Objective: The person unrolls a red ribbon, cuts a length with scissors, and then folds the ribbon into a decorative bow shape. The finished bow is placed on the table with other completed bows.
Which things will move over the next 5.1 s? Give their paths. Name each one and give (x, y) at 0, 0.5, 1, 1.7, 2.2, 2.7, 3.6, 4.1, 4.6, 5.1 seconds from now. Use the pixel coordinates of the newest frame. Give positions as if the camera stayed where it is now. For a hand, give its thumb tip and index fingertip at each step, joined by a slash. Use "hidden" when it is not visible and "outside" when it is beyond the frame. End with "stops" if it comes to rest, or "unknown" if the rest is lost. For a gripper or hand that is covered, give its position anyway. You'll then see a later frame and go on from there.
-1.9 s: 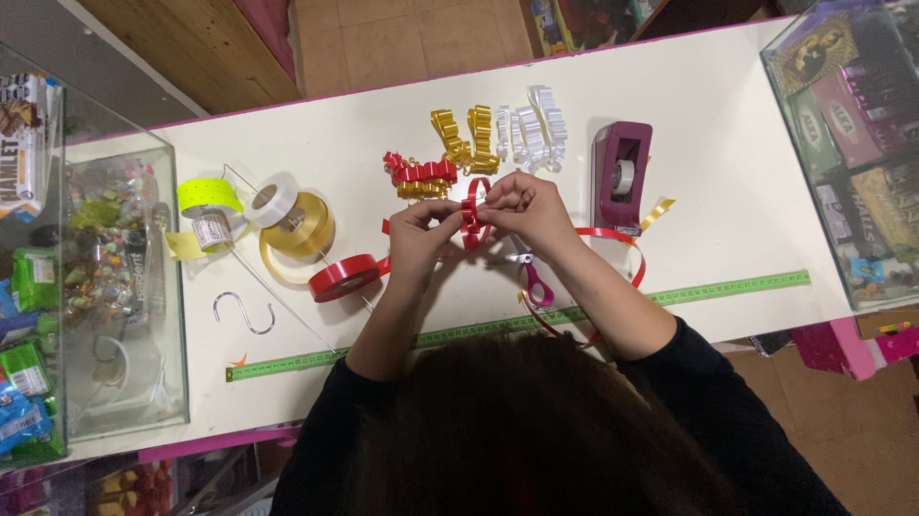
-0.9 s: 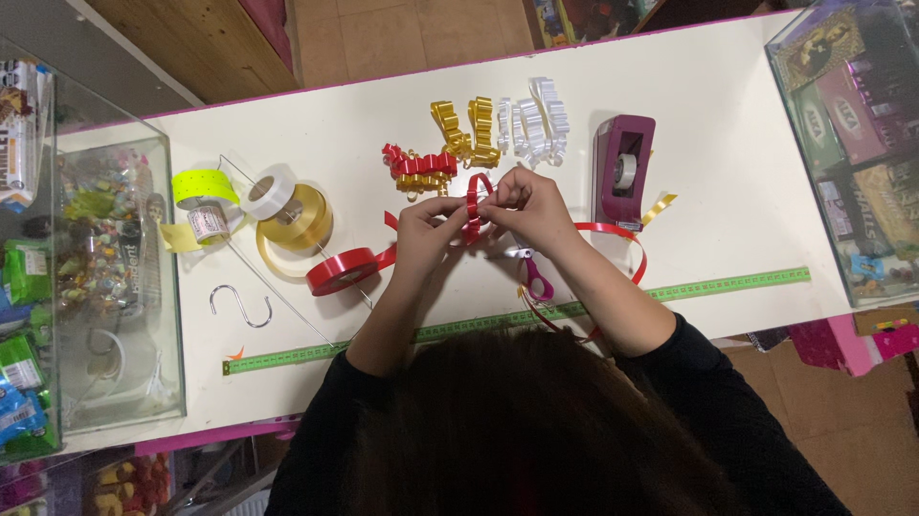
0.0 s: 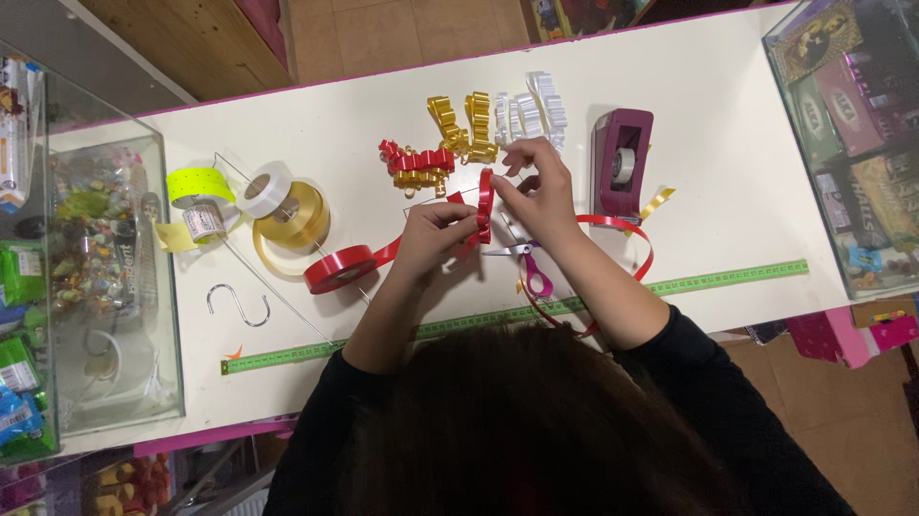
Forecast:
red ribbon bow: (484, 209) (471, 208) (462, 206) stops
left hand: (482, 221)/(482, 214) (473, 208)/(470, 199) (464, 198)/(454, 186) (463, 201)/(454, 190) (456, 195)/(453, 186) (471, 201)/(466, 194) (462, 202)/(460, 193) stops
right hand: (496, 176)/(508, 151) (477, 193)/(475, 187) (471, 204)/(464, 196) (467, 206)/(464, 197) (470, 198)/(469, 194) (475, 204)/(466, 203) (477, 202)/(490, 184) stops

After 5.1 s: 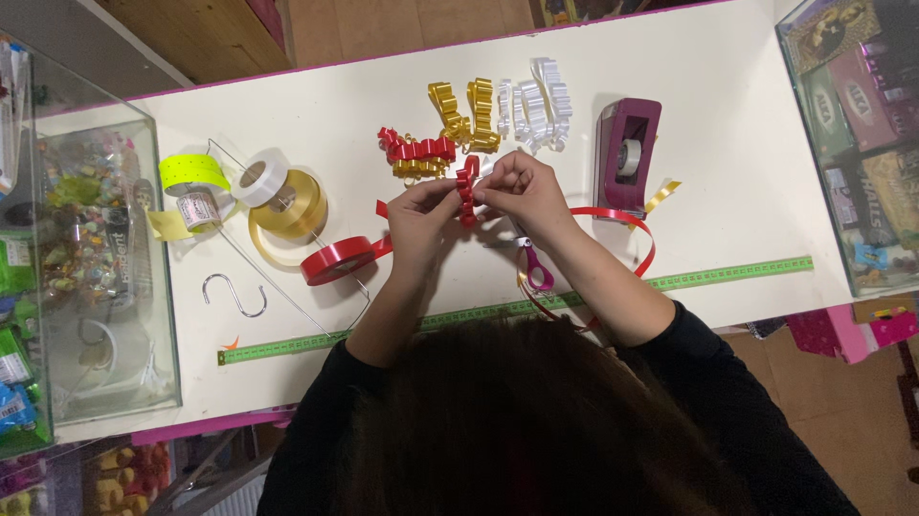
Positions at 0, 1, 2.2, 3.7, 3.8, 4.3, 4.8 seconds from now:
left hand: (464, 191)/(457, 179) (480, 204)/(473, 189) (465, 196)/(452, 177) (472, 196)/(470, 188) stops
right hand: (475, 197)/(490, 180) (492, 171)/(499, 158) (478, 192)/(490, 173) (476, 193)/(495, 175) stops

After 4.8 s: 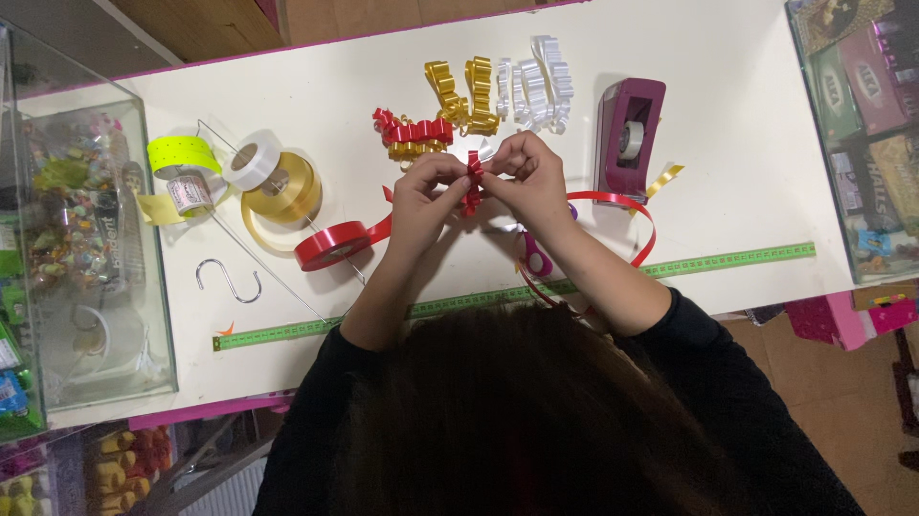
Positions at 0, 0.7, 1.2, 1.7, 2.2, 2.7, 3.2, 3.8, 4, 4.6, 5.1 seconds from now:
left hand: (469, 180)/(465, 171) (472, 183)/(473, 180) (471, 183)/(472, 180) (472, 183)/(475, 187) (470, 177)/(475, 178) (472, 178)/(476, 177) (469, 175)/(469, 176) (466, 177)/(460, 166) stops
right hand: (481, 175)/(498, 158) (479, 170)/(495, 150) (478, 171)/(496, 148) (475, 176)/(491, 132) (478, 170)/(501, 125) (476, 171)/(501, 127) (476, 171)/(502, 130) (477, 173)/(504, 149) (477, 173)/(506, 152) (474, 174)/(504, 155) (478, 171)/(511, 160)

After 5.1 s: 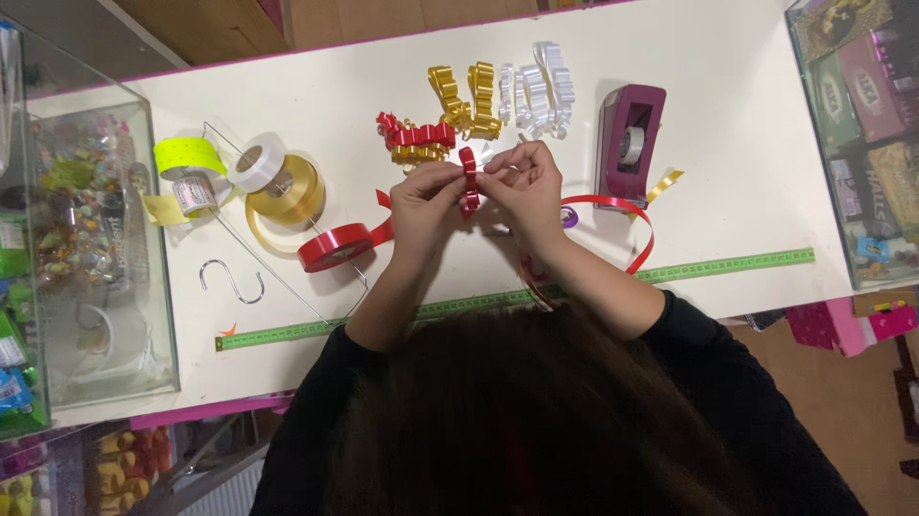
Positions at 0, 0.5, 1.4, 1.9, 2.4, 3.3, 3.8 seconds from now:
left hand: (467, 178)/(462, 167) (464, 180)/(460, 169) (473, 184)/(468, 169) (475, 189)/(475, 182) (470, 184)/(466, 175) (461, 182)/(460, 177) (455, 177)/(455, 174)
right hand: (478, 174)/(512, 162) (476, 177)/(504, 162) (478, 178)/(508, 178) (476, 183)/(510, 180) (476, 180)/(513, 173) (468, 201)/(468, 184) (463, 202)/(458, 191)

